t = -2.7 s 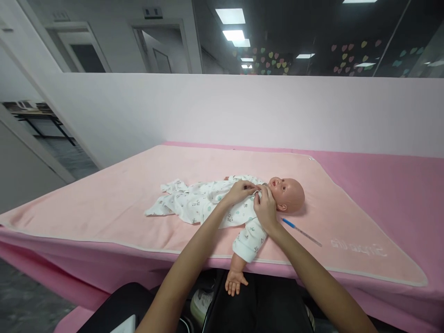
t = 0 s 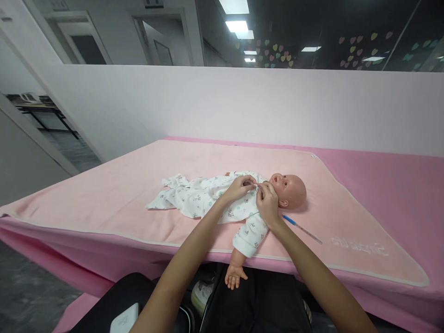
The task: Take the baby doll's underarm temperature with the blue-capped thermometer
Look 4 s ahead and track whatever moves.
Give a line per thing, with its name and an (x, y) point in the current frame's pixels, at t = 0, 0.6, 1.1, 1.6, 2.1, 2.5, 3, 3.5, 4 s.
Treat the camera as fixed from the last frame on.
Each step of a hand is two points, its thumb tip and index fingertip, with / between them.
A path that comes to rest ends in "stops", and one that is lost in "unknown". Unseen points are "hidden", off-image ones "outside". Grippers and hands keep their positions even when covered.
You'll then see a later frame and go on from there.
left hand: (255, 186)/(257, 186) (251, 175)/(253, 178) (236, 180)/(239, 183) (240, 190)/(243, 189) (241, 192)/(243, 187) (240, 192)/(243, 184) (241, 189)/(242, 189) (242, 190)/(244, 189) (223, 196)/(224, 193)
right hand: (260, 188)/(255, 186) (261, 186)/(256, 183) (248, 190)/(243, 191) (244, 189)/(242, 191) (246, 189)/(241, 186) (246, 189)/(242, 186) (247, 188)/(243, 189) (249, 187)/(245, 187) (248, 190)/(241, 190)

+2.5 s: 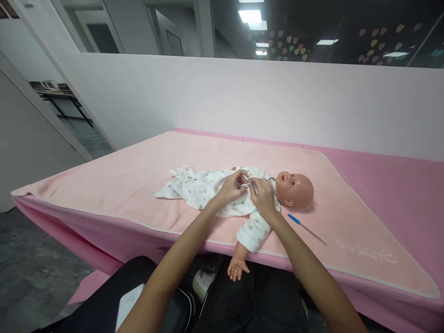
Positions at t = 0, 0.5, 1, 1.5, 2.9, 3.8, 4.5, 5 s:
left hand: (246, 187)/(249, 179) (246, 185)/(248, 185) (248, 185)/(250, 184) (228, 190)/(230, 187) (231, 191)/(232, 186) (230, 191)/(233, 184) (231, 192)/(234, 183) (229, 190)/(230, 177)
right hand: (252, 184)/(248, 181) (253, 183)/(249, 184) (255, 183)/(251, 183) (254, 185)/(247, 185) (235, 187)/(233, 190) stops

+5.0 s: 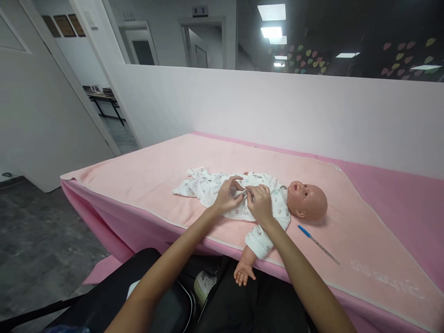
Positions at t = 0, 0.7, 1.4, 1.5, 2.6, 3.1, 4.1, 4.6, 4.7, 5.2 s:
blue-capped thermometer: (318, 243) (318, 243) (318, 243) (318, 243) (318, 243) (318, 243) (317, 243) (324, 239) (324, 238) (328, 222)
left hand: (241, 194)/(243, 181) (244, 193)/(245, 189) (228, 180)/(227, 176) (230, 180)/(230, 176) (244, 193)/(245, 194) (244, 197)/(245, 195) (239, 187)/(241, 187) (240, 188)/(242, 188) stops
right hand: (250, 191)/(244, 190) (250, 191)/(246, 190) (251, 191)/(248, 192) (251, 193)/(248, 193) (249, 193)/(247, 197) (250, 194)/(248, 199) (325, 249)/(328, 244) (330, 232)/(329, 238) (325, 229)/(324, 241) (321, 215)/(319, 227)

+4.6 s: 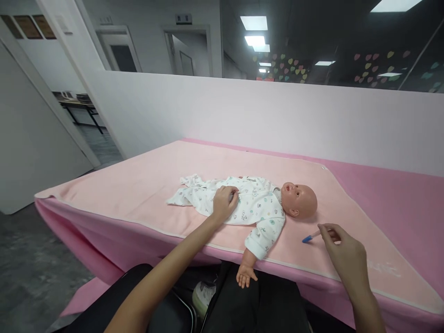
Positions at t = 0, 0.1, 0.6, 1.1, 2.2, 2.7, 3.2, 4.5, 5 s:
blue-capped thermometer: (317, 234) (316, 233) (319, 218) (317, 214) (309, 224) (306, 228) (307, 228) (307, 238) (307, 238)
left hand: (236, 193)/(238, 193) (236, 193)/(239, 193) (236, 194)/(239, 195) (236, 194)/(238, 195) (236, 194)/(239, 196) (236, 195)/(239, 196) (236, 195)/(239, 196) (268, 195)/(268, 193) (269, 196)/(272, 193)
right hand: (321, 227)/(321, 233) (317, 225)/(317, 236) (313, 212)/(312, 223) (348, 195)/(313, 209) (305, 214)/(297, 225) (298, 219)/(288, 227) (298, 219)/(294, 235) (268, 189)/(261, 186) (270, 193)/(266, 187)

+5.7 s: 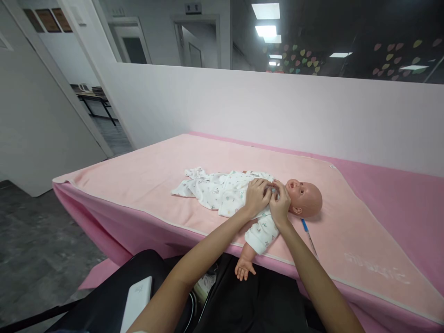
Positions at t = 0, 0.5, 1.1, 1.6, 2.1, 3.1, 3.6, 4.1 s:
left hand: (269, 189)/(273, 189) (272, 190)/(272, 189) (271, 190)/(273, 189) (272, 190)/(271, 191) (271, 189)/(272, 189) (251, 179)/(256, 181) (254, 192)/(257, 192) (255, 191)/(257, 191)
right hand: (277, 192)/(272, 182) (279, 193)/(273, 183) (279, 191)/(271, 185) (278, 191)/(272, 186) (278, 190)/(270, 186) (279, 191)/(272, 185) (264, 193)/(261, 189) (262, 193)/(260, 190)

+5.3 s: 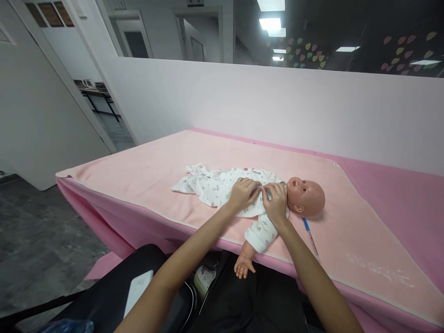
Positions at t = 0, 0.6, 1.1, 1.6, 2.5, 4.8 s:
left hand: (259, 188)/(260, 187) (246, 188)/(242, 189) (238, 187)/(240, 189) (241, 188)/(242, 188) (265, 180)/(272, 180) (235, 179)/(242, 182)
right hand: (264, 189)/(262, 190) (265, 190)/(263, 191) (265, 190)/(263, 191) (265, 190)/(262, 190) (284, 219)/(280, 212) unknown

